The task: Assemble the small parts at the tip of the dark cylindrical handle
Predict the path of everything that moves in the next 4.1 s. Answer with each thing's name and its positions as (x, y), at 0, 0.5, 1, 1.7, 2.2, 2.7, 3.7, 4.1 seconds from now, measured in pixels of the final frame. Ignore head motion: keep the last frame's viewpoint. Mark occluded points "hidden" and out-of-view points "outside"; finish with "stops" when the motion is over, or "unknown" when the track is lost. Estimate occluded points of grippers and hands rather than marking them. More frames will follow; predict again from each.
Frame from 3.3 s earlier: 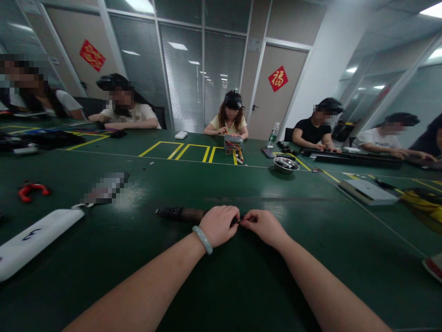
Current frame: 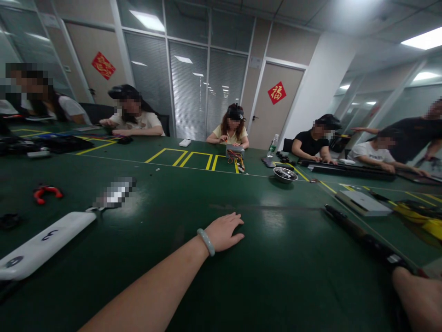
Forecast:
dark cylindrical tool handle with cord: hidden hidden (326, 219) (218, 214) (204, 224) (203, 223) (198, 222) (197, 222)

